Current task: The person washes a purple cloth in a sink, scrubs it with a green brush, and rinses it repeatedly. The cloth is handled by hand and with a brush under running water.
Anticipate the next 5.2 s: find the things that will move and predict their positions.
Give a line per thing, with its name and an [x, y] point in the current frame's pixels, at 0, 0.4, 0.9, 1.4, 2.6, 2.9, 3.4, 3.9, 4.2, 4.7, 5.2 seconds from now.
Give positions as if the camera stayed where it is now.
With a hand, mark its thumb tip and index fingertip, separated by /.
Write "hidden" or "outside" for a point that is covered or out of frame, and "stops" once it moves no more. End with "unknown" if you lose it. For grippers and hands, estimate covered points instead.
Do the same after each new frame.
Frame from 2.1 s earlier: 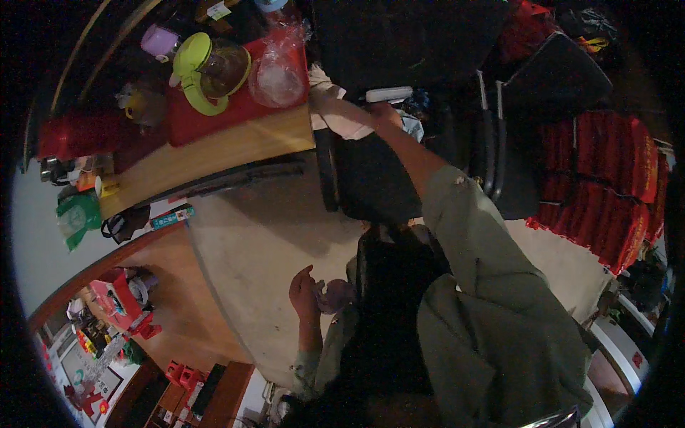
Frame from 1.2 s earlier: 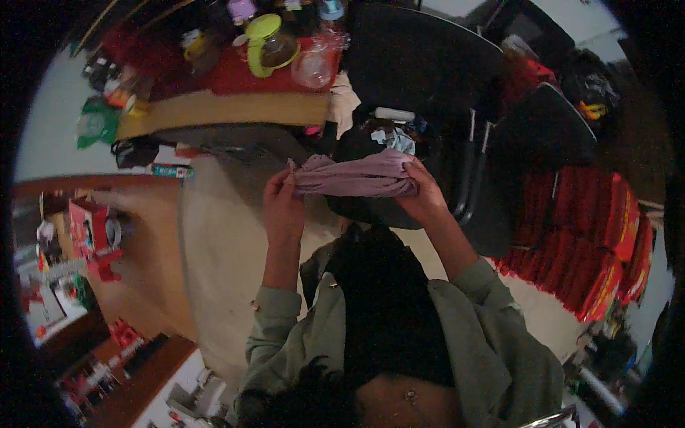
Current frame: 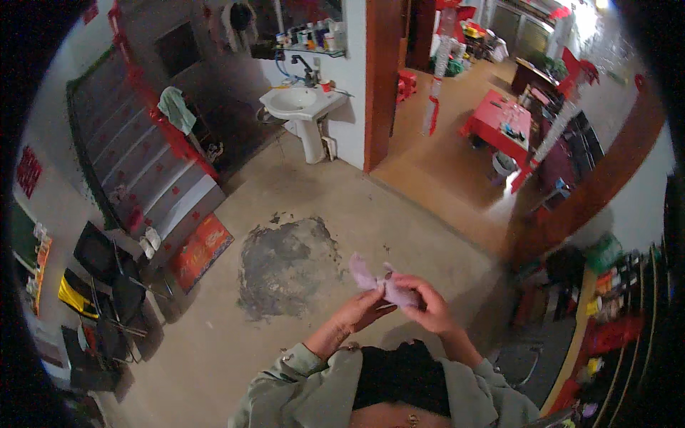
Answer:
purple cloth: [385, 285] [366, 213] [327, 179] [285, 120] [276, 73] [274, 78] [290, 111] [287, 98] [283, 86] stops
left hand: [378, 284]/[395, 287] [359, 236]/[371, 235] [292, 210]/[305, 204] [272, 140]/[284, 144] [270, 93]/[272, 95] [275, 101]/[276, 104] [281, 123]/[284, 125] [286, 116]/[290, 118] [293, 109]/[295, 110] [292, 108]/[297, 109] [294, 103]/[299, 103]
right hand: [405, 309]/[402, 282] [391, 240]/[386, 233] [351, 186]/[351, 188] [314, 145]/[310, 148] [290, 78]/[290, 78] [298, 95]/[298, 94] [308, 124]/[305, 123] [309, 115]/[306, 111] [317, 81]/[317, 77] [320, 82]/[318, 78] [299, 88]/[295, 89]

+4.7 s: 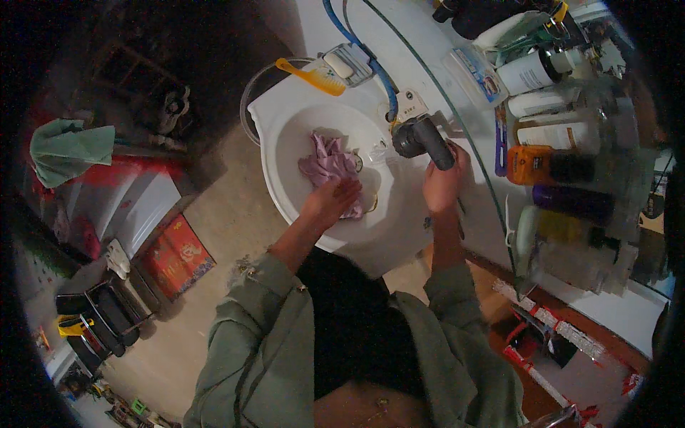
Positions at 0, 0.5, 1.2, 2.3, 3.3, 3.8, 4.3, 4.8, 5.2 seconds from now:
purple cloth: [331, 168] [322, 165] [322, 165] [322, 165] [325, 168] [348, 148] [338, 175] [333, 173] [340, 173]
left hand: [339, 182]/[350, 178] [349, 157]/[361, 158] [375, 178]/[357, 174] [380, 167]/[364, 156] [331, 193]/[334, 185] [314, 207]/[316, 199] [316, 209]/[316, 202] [320, 205]/[322, 193] [331, 193]/[336, 186]
right hand: [438, 161]/[440, 145] [377, 126]/[364, 127] [349, 153]/[349, 151] [357, 159]/[347, 153] [335, 192]/[335, 167] [356, 145]/[360, 136] [338, 200]/[333, 186] [345, 169]/[348, 147] [348, 174]/[349, 152]

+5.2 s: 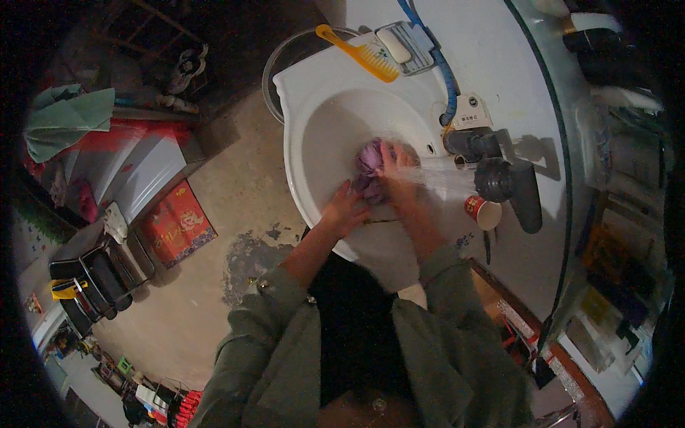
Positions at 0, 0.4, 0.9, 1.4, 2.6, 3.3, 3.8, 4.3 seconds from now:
purple cloth: [371, 169] [367, 183] [358, 164] [352, 176] [364, 178] [363, 177] [369, 174] [368, 164]
left hand: [359, 191]/[365, 182] [370, 174]/[374, 176] [360, 183]/[363, 181] [348, 161]/[363, 169] [364, 170]/[376, 172] [363, 191]/[357, 175] [365, 159]/[377, 165] [357, 180]/[357, 172]
right hand: [378, 168]/[384, 144] [345, 202]/[354, 200] [364, 164]/[361, 147] [350, 181]/[352, 180] [349, 187]/[354, 184] [374, 169]/[378, 153] [348, 188]/[354, 187] [373, 165]/[374, 150]

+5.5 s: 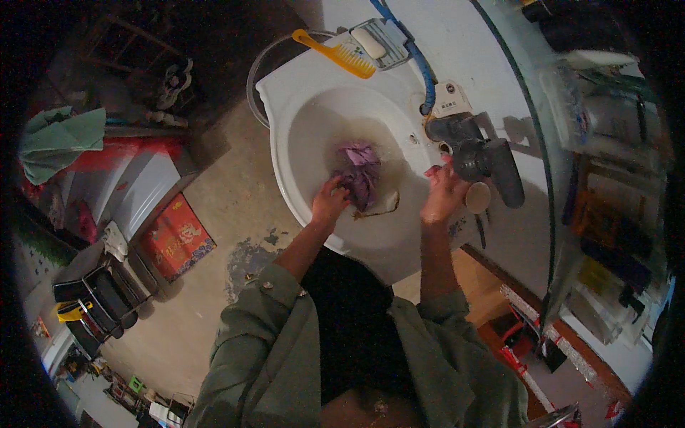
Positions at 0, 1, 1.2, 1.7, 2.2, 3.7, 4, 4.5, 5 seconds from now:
purple cloth: [359, 172] [358, 153] [351, 178] [355, 162] [373, 135] [357, 181] [355, 160] [349, 168] [360, 177]
left hand: [339, 189]/[339, 179] [344, 169]/[365, 168] [361, 183]/[360, 171] [347, 190]/[343, 178] [334, 196]/[335, 187] [314, 125]/[314, 96] [343, 186]/[340, 165] [349, 166]/[362, 167] [344, 172]/[353, 173]
right hand: [436, 166]/[448, 157] [346, 173]/[352, 170] [340, 192]/[345, 188] [365, 145]/[370, 139] [388, 113]/[390, 113] [367, 194]/[365, 179] [368, 152]/[370, 140] [346, 169]/[351, 163] [364, 146]/[368, 143]

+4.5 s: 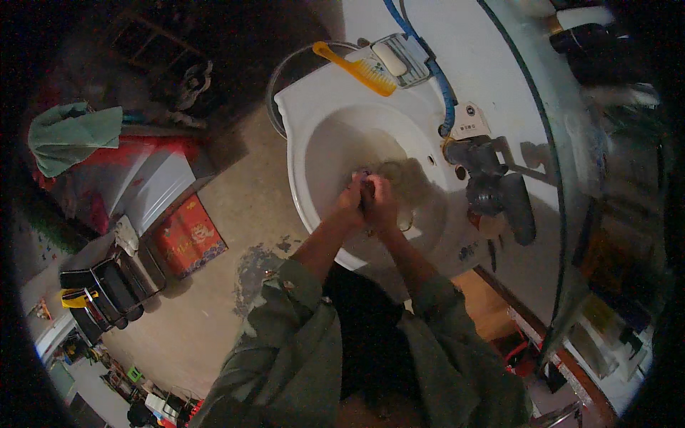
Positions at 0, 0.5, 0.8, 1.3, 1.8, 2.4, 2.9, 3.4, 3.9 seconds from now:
purple cloth: [365, 184] [375, 193] [356, 181] [359, 187] [358, 197] [362, 181] [361, 191] [364, 192] [355, 182]
left hand: [365, 182]/[378, 183] [360, 187]/[368, 188] [356, 200]/[358, 187] [362, 170]/[372, 171] [365, 182]/[372, 181] [369, 209]/[367, 189] [366, 170]/[375, 174] [373, 186]/[374, 182] [364, 215]/[361, 197]
right hand: [362, 186]/[367, 180] [380, 163]/[385, 159] [372, 185]/[367, 168] [347, 194]/[354, 189] [357, 190]/[360, 186] [377, 178]/[375, 161] [357, 194]/[360, 191] [366, 180]/[369, 186] [371, 182]/[365, 163]

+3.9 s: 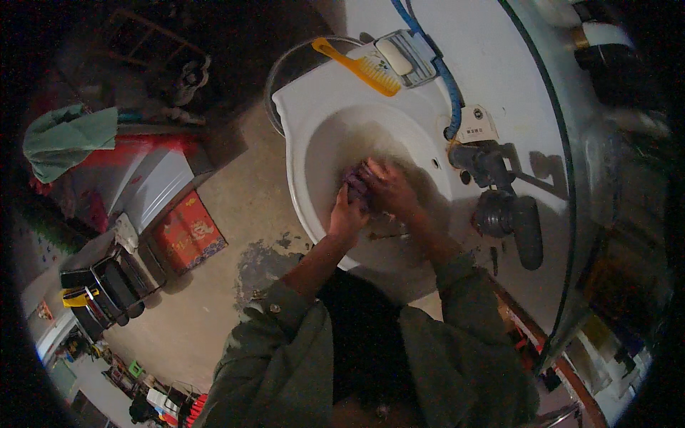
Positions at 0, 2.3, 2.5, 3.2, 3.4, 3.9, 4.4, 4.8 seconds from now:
purple cloth: [356, 183] [378, 201] [384, 182] [366, 182] [370, 183] [362, 184] [365, 187] [379, 186]
left hand: [365, 217]/[362, 198] [373, 190]/[380, 186] [375, 200]/[375, 186] [355, 169]/[364, 177] [376, 181]/[375, 178] [370, 208]/[366, 186] [355, 161]/[370, 168] [374, 194]/[373, 186]
right hand: [372, 183]/[367, 163] [383, 169]/[387, 175] [386, 158]/[390, 158] [346, 203]/[351, 194] [359, 194]/[361, 190] [367, 184]/[359, 167] [356, 192]/[364, 181] [381, 158]/[384, 155]

